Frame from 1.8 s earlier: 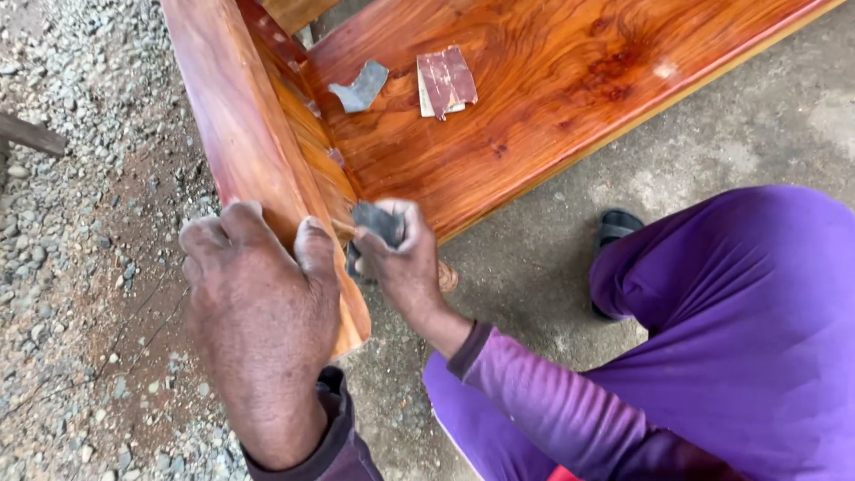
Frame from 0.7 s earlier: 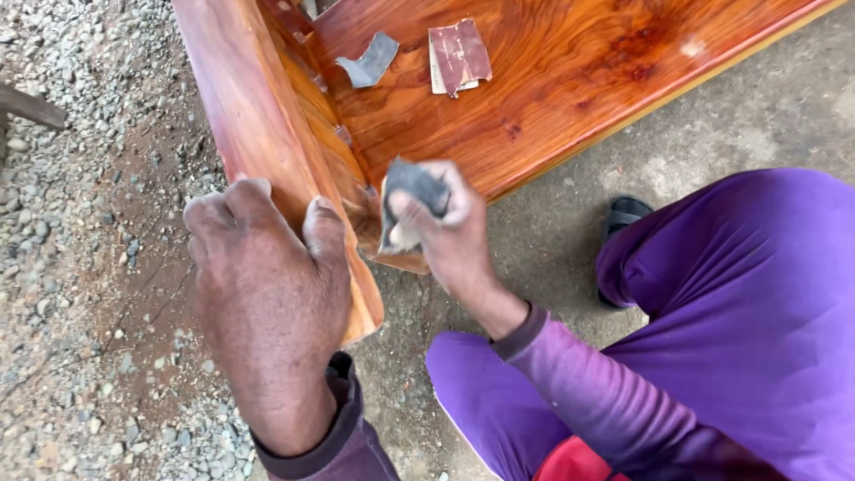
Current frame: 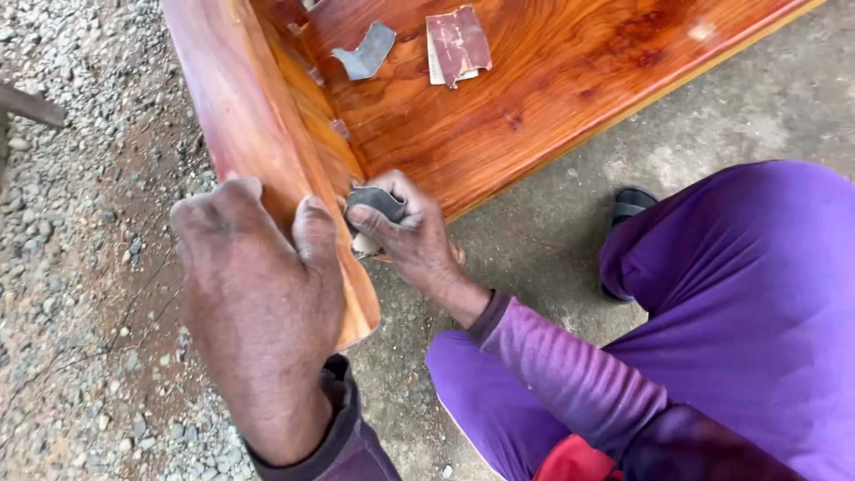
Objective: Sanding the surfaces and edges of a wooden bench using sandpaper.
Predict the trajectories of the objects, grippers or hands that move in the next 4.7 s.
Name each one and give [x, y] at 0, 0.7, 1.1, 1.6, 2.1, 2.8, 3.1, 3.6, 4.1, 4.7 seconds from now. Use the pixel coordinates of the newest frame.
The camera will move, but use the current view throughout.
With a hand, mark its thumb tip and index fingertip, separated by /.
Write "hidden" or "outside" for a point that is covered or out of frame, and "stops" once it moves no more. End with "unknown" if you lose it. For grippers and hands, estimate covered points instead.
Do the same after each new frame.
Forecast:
folded gray sandpaper: [373, 208] [363, 193] [373, 212] [348, 187] [354, 180] [299, 133] [297, 119] [289, 120] [281, 100] [255, 11]
left hand: [319, 210]/[251, 200] [303, 212]/[231, 214] [291, 219]/[221, 208] [285, 216]/[215, 227] [270, 234]/[214, 245] [269, 245]/[219, 256] [274, 245]/[222, 258] stops
right hand: [355, 210]/[365, 201] [342, 205]/[348, 194] [362, 215]/[366, 204] [327, 192]/[331, 187] [335, 183]/[338, 183] [278, 123]/[282, 122] [276, 113]/[277, 108] [277, 118]/[286, 116] [270, 103]/[279, 101] outside/[242, 9]

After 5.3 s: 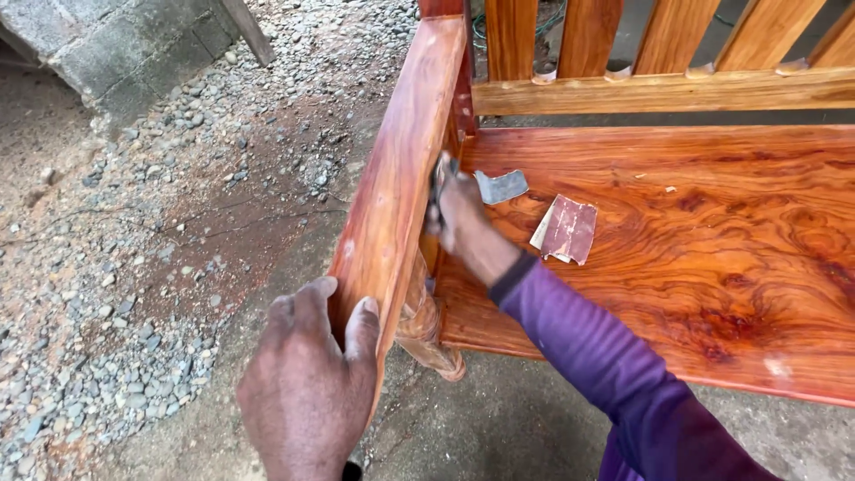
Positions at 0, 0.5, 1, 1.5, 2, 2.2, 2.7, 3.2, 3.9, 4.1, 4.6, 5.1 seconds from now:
folded gray sandpaper: [442, 179] [463, 103] [463, 120] [464, 128] [480, 121] [463, 90] [470, 71] [463, 67] [448, 136] [455, 98] [469, 42] [475, 41]
left hand: [368, 307]/[325, 288] [376, 315]/[330, 286] [378, 320]/[334, 290] [383, 323]/[337, 288] [368, 310]/[322, 281] [363, 312]/[322, 286] [377, 304]/[330, 277] [377, 305]/[328, 279] [369, 315]/[324, 285] [372, 312]/[329, 281] [381, 310]/[334, 277] [383, 313]/[333, 279]
right hand: [442, 157]/[435, 184] [458, 79]/[448, 95] [460, 101]/[443, 110] [465, 102]/[450, 114] [479, 108]/[472, 119] [464, 71]/[460, 81] [464, 68]/[485, 78] [450, 57]/[462, 67] [446, 146]/[447, 126] [453, 109]/[450, 98] [475, 40]/[477, 42] [474, 44]/[469, 43]

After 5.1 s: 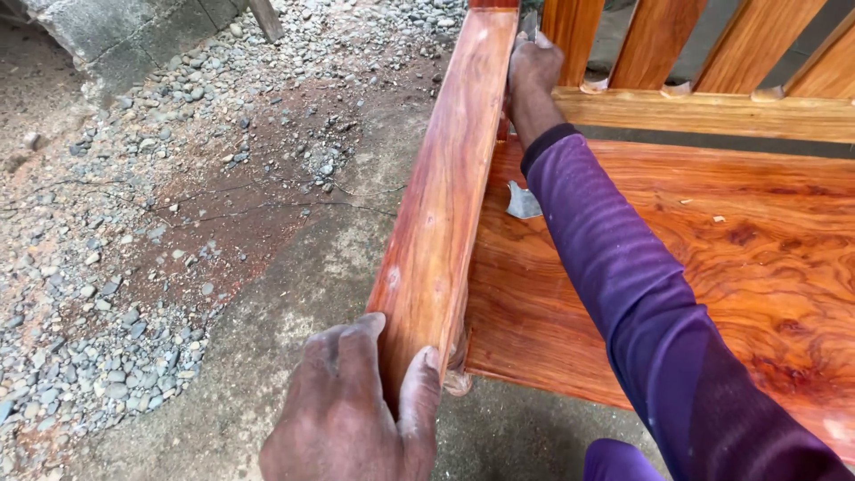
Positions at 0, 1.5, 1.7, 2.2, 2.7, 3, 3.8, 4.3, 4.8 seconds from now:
folded gray sandpaper: [526, 29] [528, 41] [531, 59] [529, 47] [520, 119] [500, 228] [517, 34] [495, 225] [503, 252]
left hand: [425, 356]/[367, 308] [426, 349]/[368, 311] [427, 353]/[369, 305] [425, 354]/[366, 306] [415, 353]/[363, 313] [406, 360]/[359, 321] [424, 344]/[372, 306] [424, 344]/[378, 318] [419, 352]/[388, 329]
right hand: [525, 33]/[519, 31] [533, 36]/[528, 34] [539, 41]/[531, 32] [543, 33]/[534, 27] [528, 116]/[516, 109] [506, 231]/[485, 225] [527, 40]/[522, 41] [494, 242]/[489, 220] [486, 267]/[489, 239]

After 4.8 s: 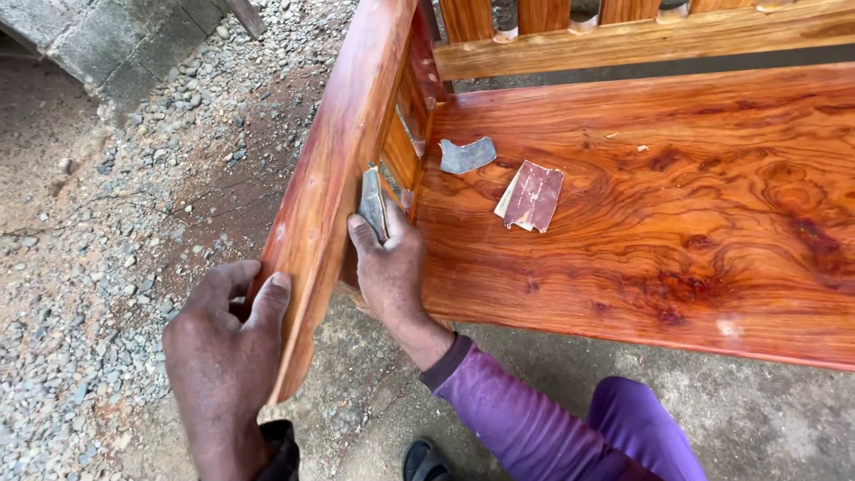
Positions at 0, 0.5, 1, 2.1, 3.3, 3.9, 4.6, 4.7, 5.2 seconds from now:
folded gray sandpaper: [373, 204] [367, 212] [365, 211] [374, 186] [404, 87] [421, 40] [405, 73] [409, 49] [405, 64]
left hand: [276, 282]/[254, 269] [289, 274]/[261, 263] [320, 297]/[273, 236] [318, 281]/[278, 223] [320, 287]/[274, 222] [318, 289]/[272, 231] [300, 296]/[263, 240] [299, 297]/[257, 243] [313, 288]/[268, 233]
right hand: [354, 218]/[362, 196] [355, 233]/[371, 195] [352, 230]/[369, 202] [374, 204]/[379, 177] [406, 113]/[411, 76] [423, 59]/[426, 23] [410, 96]/[416, 51] [416, 66]/[418, 34] [410, 87]/[421, 34]

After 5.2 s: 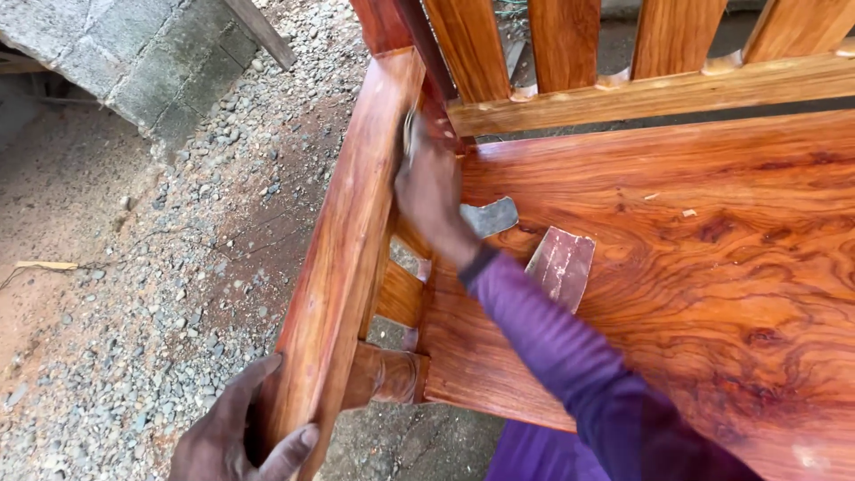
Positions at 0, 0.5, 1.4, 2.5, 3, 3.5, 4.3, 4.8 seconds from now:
folded gray sandpaper: [409, 136] [371, 291] [421, 113] [401, 200] [384, 252] [551, 302] [590, 363] [572, 375]
left hand: [317, 421]/[271, 353] [324, 417]/[277, 351] [325, 425]/[274, 361] [305, 426]/[264, 359] [289, 436]/[251, 372] [323, 389]/[291, 357] [398, 144]/[362, 166] [404, 54]/[368, 64]
right hand: [416, 159]/[423, 104] [382, 335]/[387, 270] [428, 121]/[419, 108] [402, 224]/[394, 195] [398, 278]/[379, 253] [553, 341]/[546, 311] [600, 386]/[603, 362] [600, 384]/[602, 365]

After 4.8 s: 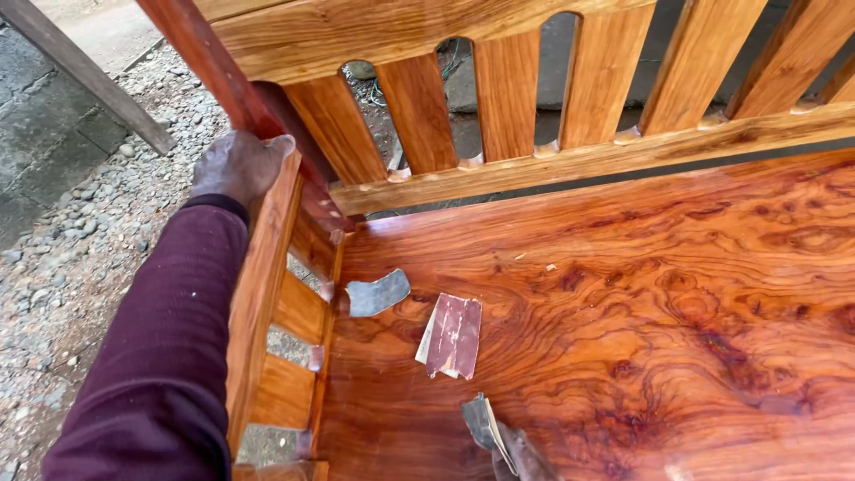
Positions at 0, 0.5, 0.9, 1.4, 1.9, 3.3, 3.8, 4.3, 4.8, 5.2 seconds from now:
folded gray sandpaper: [484, 426] [490, 401] [491, 406] [328, 213] hidden [346, 429] [339, 442] [355, 446] [462, 445] [675, 441]
left hand: [290, 139]/[258, 147] [281, 149]/[268, 158] [228, 278]/[224, 281] [235, 385]/[167, 319] [207, 406]/[167, 334] [288, 473]/[262, 449] outside/[268, 474] outside/[285, 478] outside outside/[527, 470]
right hand: [509, 431]/[508, 411] [503, 422]/[503, 399] [503, 424]/[501, 401] [356, 231]/[325, 212] [274, 150]/[286, 147] [380, 466]/[354, 420] [380, 472]/[347, 429] [401, 464]/[370, 432] outside/[478, 436] [692, 463]/[681, 428]

